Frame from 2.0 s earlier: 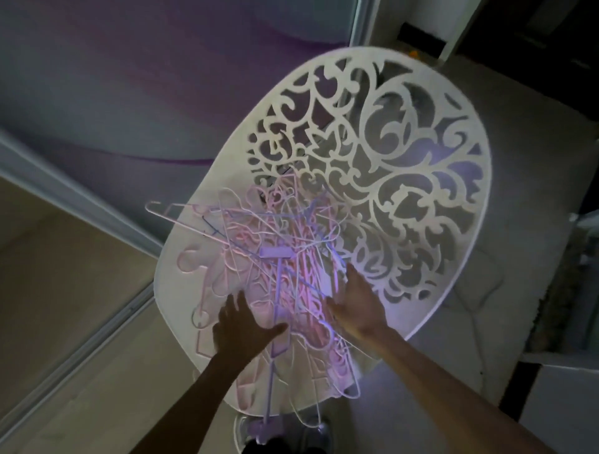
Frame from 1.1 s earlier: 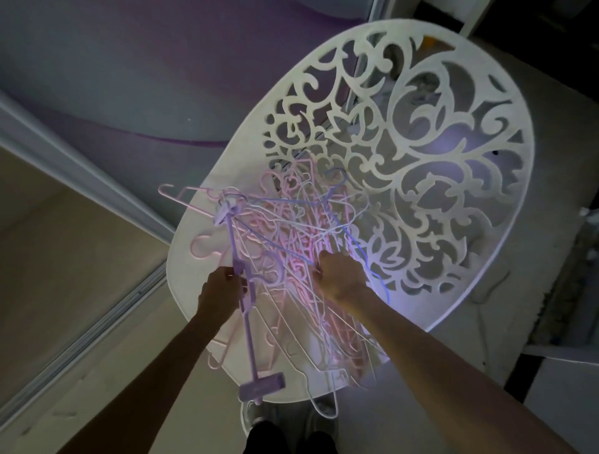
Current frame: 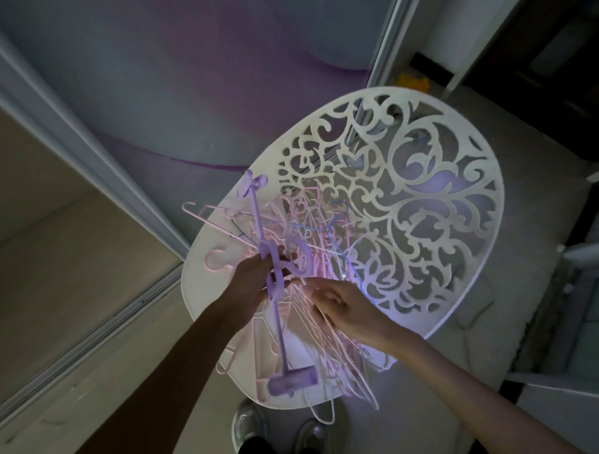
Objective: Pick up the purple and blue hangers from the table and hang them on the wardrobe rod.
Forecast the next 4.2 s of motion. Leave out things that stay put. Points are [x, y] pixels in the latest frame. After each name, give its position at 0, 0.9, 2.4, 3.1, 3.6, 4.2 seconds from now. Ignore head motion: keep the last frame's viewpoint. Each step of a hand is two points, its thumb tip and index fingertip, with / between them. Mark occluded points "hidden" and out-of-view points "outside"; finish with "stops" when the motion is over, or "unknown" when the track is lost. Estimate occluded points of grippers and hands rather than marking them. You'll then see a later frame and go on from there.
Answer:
purple clip hanger: [272, 279] [234, 278] hidden hidden hidden hidden
blue wire hanger: [314, 242] [326, 234] hidden hidden hidden hidden
white wire hanger: [295, 323] [274, 317] hidden hidden hidden hidden
left hand: [279, 254]/[285, 262] [227, 246]/[242, 248] unknown
right hand: [305, 287]/[290, 289] [373, 251]/[363, 241] unknown

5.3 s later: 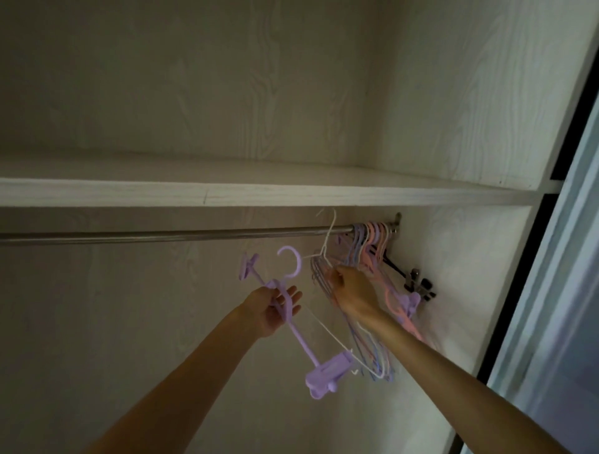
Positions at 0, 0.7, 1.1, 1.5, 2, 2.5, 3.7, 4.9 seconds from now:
purple clip hanger: [286, 312] [262, 307] [256, 310] [297, 316] [341, 295] [332, 279] [356, 267] [341, 274]
white wire hanger: [337, 304] [315, 298] [343, 311] stops
left hand: [280, 289]/[293, 287] [256, 294]/[265, 286] [252, 294]/[263, 284] [289, 292]/[300, 291] [282, 238]/[280, 201] [276, 246]/[274, 215] [336, 263]/[342, 206] [342, 244]/[343, 224]
right hand: [335, 272]/[325, 283] [316, 243]/[317, 222] [334, 243]/[345, 221] [286, 318]/[290, 325] [339, 285]/[333, 287] [331, 269]/[333, 257] [362, 249]/[361, 245] [386, 306]/[384, 312]

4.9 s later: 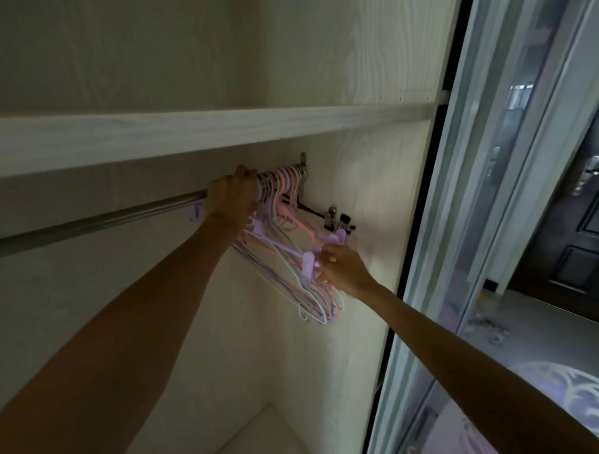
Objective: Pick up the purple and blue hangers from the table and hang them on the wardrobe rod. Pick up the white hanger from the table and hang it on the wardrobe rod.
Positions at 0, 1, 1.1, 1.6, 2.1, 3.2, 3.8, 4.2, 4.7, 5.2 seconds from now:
left hand: [255, 201]/[249, 177] [574, 446]/[568, 432] outside outside outside outside outside outside outside outside
right hand: [317, 254]/[316, 260] outside outside outside outside outside outside outside outside outside

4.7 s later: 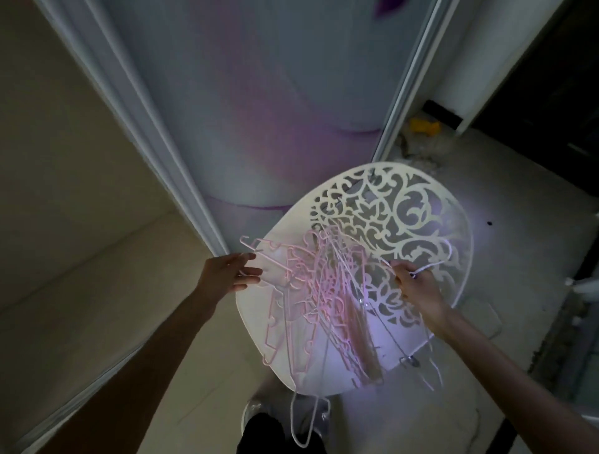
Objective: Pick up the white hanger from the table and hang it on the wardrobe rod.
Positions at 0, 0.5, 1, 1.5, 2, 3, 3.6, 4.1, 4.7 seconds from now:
white wire hanger: [393, 300] [261, 357] outside hidden hidden outside hidden hidden hidden
white wire hanger: [304, 323] [137, 411] outside outside outside outside outside outside outside
left hand: [246, 257]/[256, 257] [57, 282]/[54, 298] outside unknown
right hand: [394, 266]/[384, 272] [277, 296]/[263, 275] outside outside outside outside outside outside outside

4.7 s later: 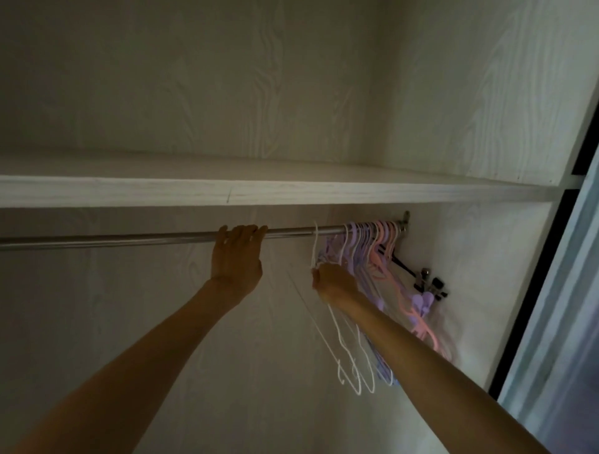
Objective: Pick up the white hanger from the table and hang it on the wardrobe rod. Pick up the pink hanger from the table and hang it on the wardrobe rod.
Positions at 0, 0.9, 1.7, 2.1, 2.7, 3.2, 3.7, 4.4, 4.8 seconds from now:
white wire hanger: [348, 314] [357, 311] [353, 324] stops
white wire hanger: [323, 314] [346, 314] [342, 324] stops
left hand: [255, 253]/[263, 218] [261, 264]/[262, 221] outside outside outside outside outside outside outside
right hand: [315, 269]/[320, 279] [349, 250]/[343, 220] outside outside outside outside outside outside outside

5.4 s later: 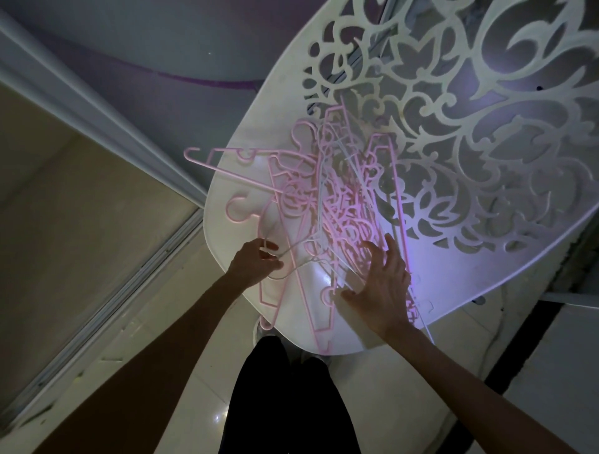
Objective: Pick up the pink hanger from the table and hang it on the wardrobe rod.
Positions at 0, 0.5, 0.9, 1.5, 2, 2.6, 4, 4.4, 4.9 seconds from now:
white wire hanger: [351, 234] [356, 228] [429, 212] hidden hidden hidden hidden hidden hidden
white wire hanger: [346, 223] [349, 218] [407, 204] [308, 357] hidden hidden hidden hidden hidden
left hand: [283, 267]/[278, 252] [292, 220]/[310, 235] [382, 125]/[413, 167] unknown
right hand: [339, 286]/[366, 241] [359, 283]/[371, 250] [447, 234]/[437, 249] unknown

